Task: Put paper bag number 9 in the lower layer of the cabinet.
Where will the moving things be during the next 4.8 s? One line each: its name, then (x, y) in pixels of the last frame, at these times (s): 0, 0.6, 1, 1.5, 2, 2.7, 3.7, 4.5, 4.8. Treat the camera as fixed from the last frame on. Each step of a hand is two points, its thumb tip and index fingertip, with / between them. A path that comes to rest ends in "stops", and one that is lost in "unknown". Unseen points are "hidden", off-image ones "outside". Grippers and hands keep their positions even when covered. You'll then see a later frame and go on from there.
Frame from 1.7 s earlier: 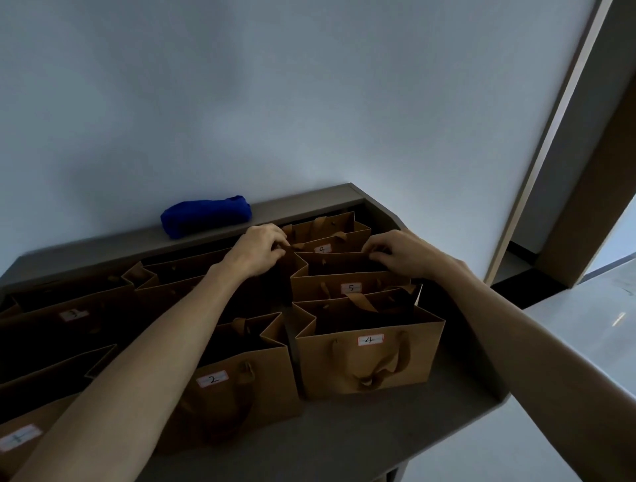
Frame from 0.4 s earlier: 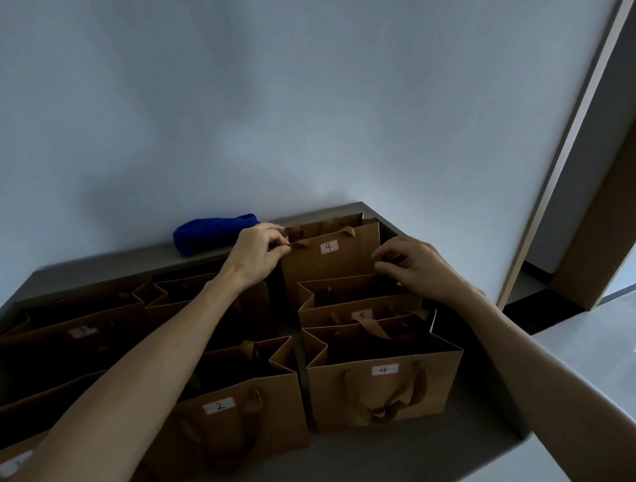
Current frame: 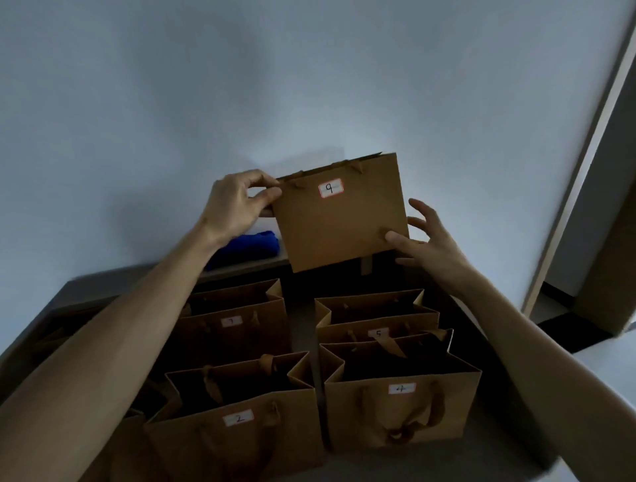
brown paper bag number 9: (341, 212) (309, 218) (251, 299) outside hidden outside outside outside outside
left hand: (278, 190)/(279, 184) (224, 197)/(235, 195) (162, 270)/(193, 243) outside/(199, 424) outside outside outside outside outside
right hand: (387, 235)/(407, 199) (355, 245)/(356, 225) (351, 293)/(344, 270) outside outside outside outside outside outside

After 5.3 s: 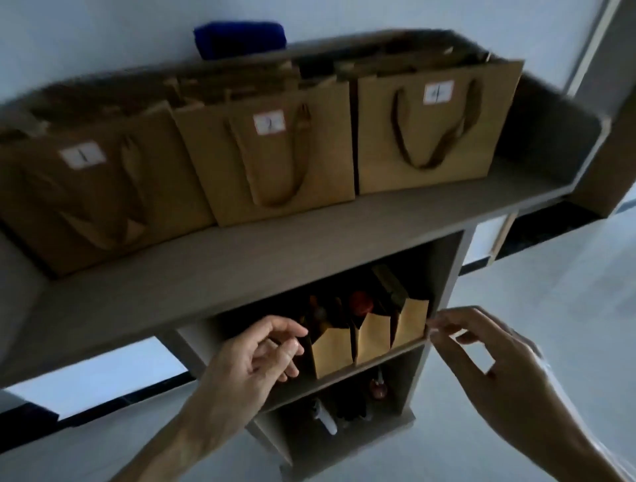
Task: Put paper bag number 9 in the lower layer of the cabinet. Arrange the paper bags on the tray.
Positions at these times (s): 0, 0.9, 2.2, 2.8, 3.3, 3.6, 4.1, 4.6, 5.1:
brown paper bag number 1: (104, 189) (104, 189) (119, 183) (119, 191) (117, 187) (112, 188) (104, 178) (103, 172) (89, 153)
brown paper bag number 2: (270, 151) (270, 151) (278, 151) (275, 123) (248, 42) outside (64, 60) (78, 43) outside
left hand: (295, 344)/(307, 336) outside (104, 102)/(122, 106) (106, 122)/(124, 124) (105, 123)/(126, 126) (102, 125)/(123, 126) (99, 116)/(119, 122) (102, 117)/(121, 118) (126, 68)/(144, 65)
right hand: (433, 338)/(427, 330) outside (249, 80)/(237, 80) (268, 81)/(258, 89) (244, 11)/(238, 26) outside (76, 67)/(72, 80) (114, 73)/(101, 81) outside/(316, 1)

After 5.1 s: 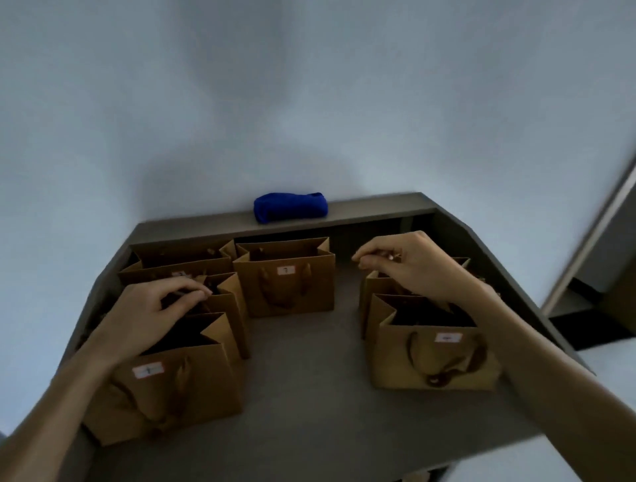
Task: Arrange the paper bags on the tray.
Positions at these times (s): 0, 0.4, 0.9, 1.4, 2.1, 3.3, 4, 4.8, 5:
brown paper bag number 5: (402, 283) (422, 284) (423, 279) (369, 290) (297, 315) (286, 288) stops
brown paper bag number 4: (437, 346) (437, 346) (437, 346) (437, 346) (437, 346) (438, 335) (307, 344) (307, 356) (307, 356)
left hand: (198, 298)/(212, 293) (318, 280)/(328, 275) (343, 266)/(350, 256) (324, 268)/(326, 262) (261, 295)/(261, 290) (401, 309)/(402, 306) (277, 304)/(273, 321) (327, 272)/(318, 253) (327, 272)/(320, 253)
right hand: (366, 261)/(353, 257) (439, 275)/(430, 274) (433, 264)/(425, 262) (385, 253)/(373, 252) (320, 282)/(311, 272) (446, 280)/(437, 286) (322, 291)/(317, 290) (337, 219)/(332, 215) (307, 207)/(301, 193)

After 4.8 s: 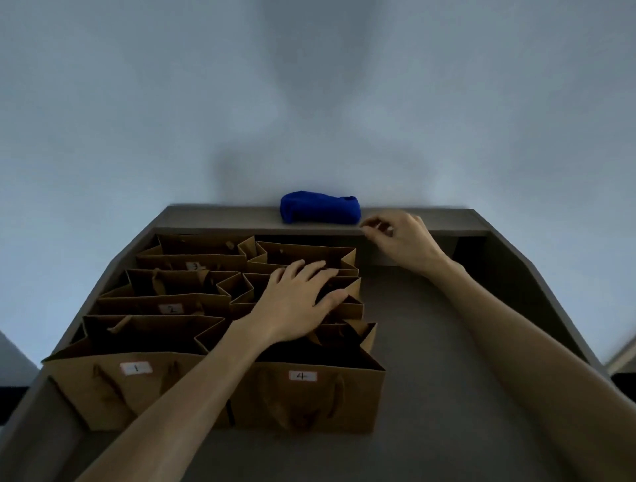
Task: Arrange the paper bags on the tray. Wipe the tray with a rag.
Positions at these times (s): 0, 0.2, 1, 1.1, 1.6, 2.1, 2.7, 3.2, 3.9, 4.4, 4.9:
blue rag: (320, 208) (315, 207) (345, 221) (372, 232) (397, 348) (396, 354) (394, 304) (394, 289) (428, 272) (409, 343) (415, 354)
left hand: (343, 291)/(339, 266) (344, 291)/(341, 267) (351, 282)/(345, 264) (363, 273)/(355, 252) (365, 279)/(360, 257) (364, 272)/(360, 253) (358, 266)/(355, 250) (358, 266)/(355, 249) (358, 267)/(354, 252) (357, 270)/(356, 257) (359, 273)/(357, 261)
right hand: (366, 231)/(361, 225) (335, 212)/(332, 195) (353, 229)/(348, 207) (379, 242)/(376, 219) (394, 352)/(394, 329) (400, 367)/(386, 339) (375, 311)/(376, 291) (368, 287)/(372, 269) (418, 282)/(424, 275) (408, 355)/(403, 337) (392, 368)/(391, 346)

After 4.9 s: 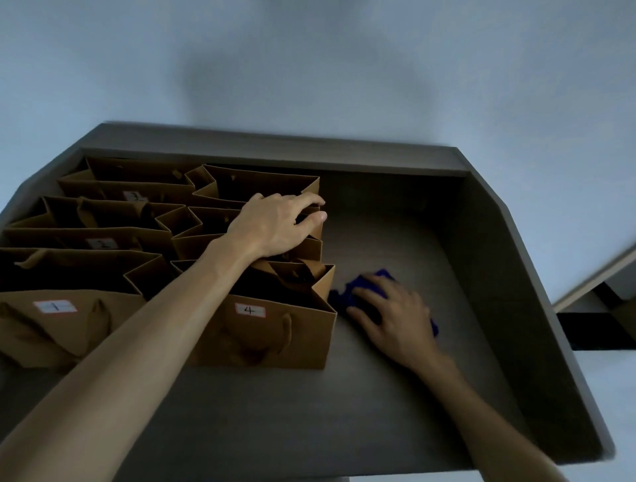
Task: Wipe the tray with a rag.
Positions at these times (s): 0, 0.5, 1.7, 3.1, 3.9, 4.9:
brown paper bag number 5: (245, 241) (245, 241) (245, 241) (245, 241) (253, 230) (387, 219)
brown paper bag number 4: (258, 318) (258, 318) (258, 318) (258, 318) (254, 305) (389, 279)
brown paper bag number 7: (258, 190) (258, 190) (258, 190) (258, 190) (262, 197) (378, 187)
blue rag: (376, 297) (404, 257) (430, 377) (382, 390) (377, 371) (384, 372)
left hand: (322, 211)/(322, 198) (324, 210)/(324, 200) (327, 211)/(319, 204) (334, 233)/(331, 212) (307, 255)/(298, 251) (424, 229)/(432, 222)
right hand: (351, 310)/(353, 289) (392, 255)/(398, 245) (425, 395)/(420, 368) (384, 410)/(367, 378) (377, 393)/(360, 362) (376, 391)/(361, 365)

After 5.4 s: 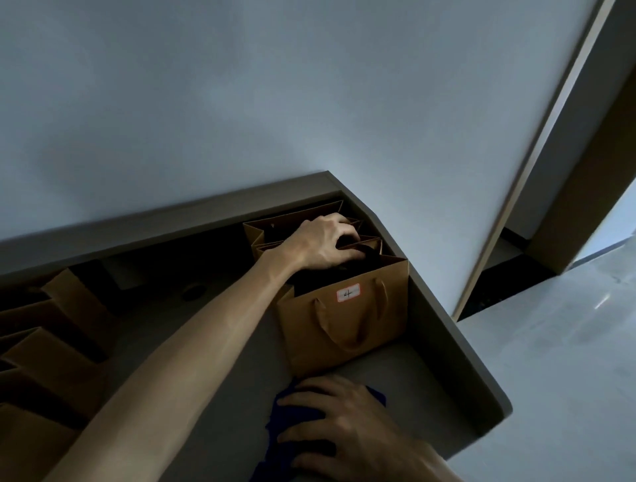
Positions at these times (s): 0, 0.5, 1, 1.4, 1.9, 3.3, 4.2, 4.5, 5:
blue rag: (298, 422) (175, 445) (208, 408) (210, 351) (196, 400) (219, 286) (175, 298) (192, 357) (194, 459)
left hand: (363, 253)/(358, 240) (220, 270)/(228, 259) (196, 395)/(201, 366) (241, 352)/(226, 318) (226, 410)/(214, 368) (240, 284)/(231, 264) (187, 308)/(178, 285) (199, 374)/(192, 340) outside/(175, 423)
right hand: (290, 450)/(276, 432) (165, 463)/(157, 431) (240, 444)/(220, 408) (263, 424)/(283, 442) (256, 430)/(275, 444) (247, 459)/(237, 438) (251, 449)/(242, 436) (253, 443)/(242, 432) (258, 432)/(243, 416)

